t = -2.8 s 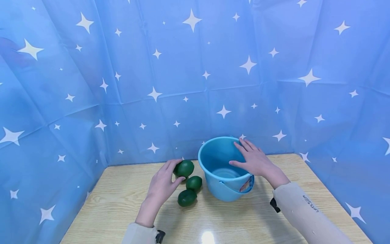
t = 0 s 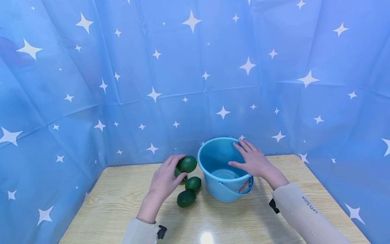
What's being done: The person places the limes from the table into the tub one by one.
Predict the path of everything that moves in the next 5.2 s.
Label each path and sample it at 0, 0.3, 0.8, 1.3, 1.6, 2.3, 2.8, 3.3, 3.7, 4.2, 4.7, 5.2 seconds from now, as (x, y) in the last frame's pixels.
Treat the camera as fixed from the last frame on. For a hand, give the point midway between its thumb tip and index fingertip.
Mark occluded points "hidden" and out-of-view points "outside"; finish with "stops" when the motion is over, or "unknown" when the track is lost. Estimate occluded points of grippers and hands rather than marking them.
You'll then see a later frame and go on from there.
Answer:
green lime: (188, 164) (188, 163) (188, 162) (189, 161) (190, 160) (193, 158) (195, 157) (198, 157) (200, 157) (203, 156) (205, 156) (207, 155)
left hand: (191, 165) (191, 164) (191, 163) (193, 162) (194, 161) (198, 159) (199, 158) (202, 158) (204, 157) (207, 156) (209, 156) (212, 155)

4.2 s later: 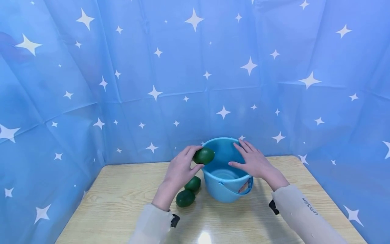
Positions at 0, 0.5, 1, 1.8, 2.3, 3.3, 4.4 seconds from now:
green lime: (204, 156) (205, 155) (206, 155) (204, 149) (206, 146) (208, 147) (214, 147)
left hand: (208, 156) (210, 156) (212, 156) (214, 154) (216, 152) (218, 152) (223, 152)

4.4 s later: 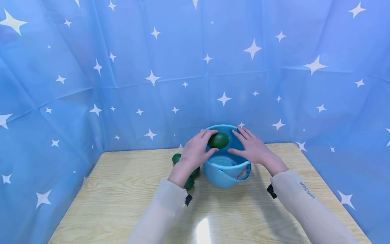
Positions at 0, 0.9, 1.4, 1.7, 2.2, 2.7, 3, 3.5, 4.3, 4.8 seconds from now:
green lime: (219, 140) (221, 140) (222, 140) (222, 140) (221, 139) (233, 164) stops

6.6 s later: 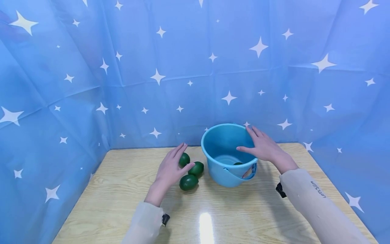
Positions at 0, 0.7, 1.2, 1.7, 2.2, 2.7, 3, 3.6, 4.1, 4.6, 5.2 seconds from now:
left hand: (195, 154) (194, 160) (193, 163) (194, 166) (194, 170) (193, 173) (194, 176) stops

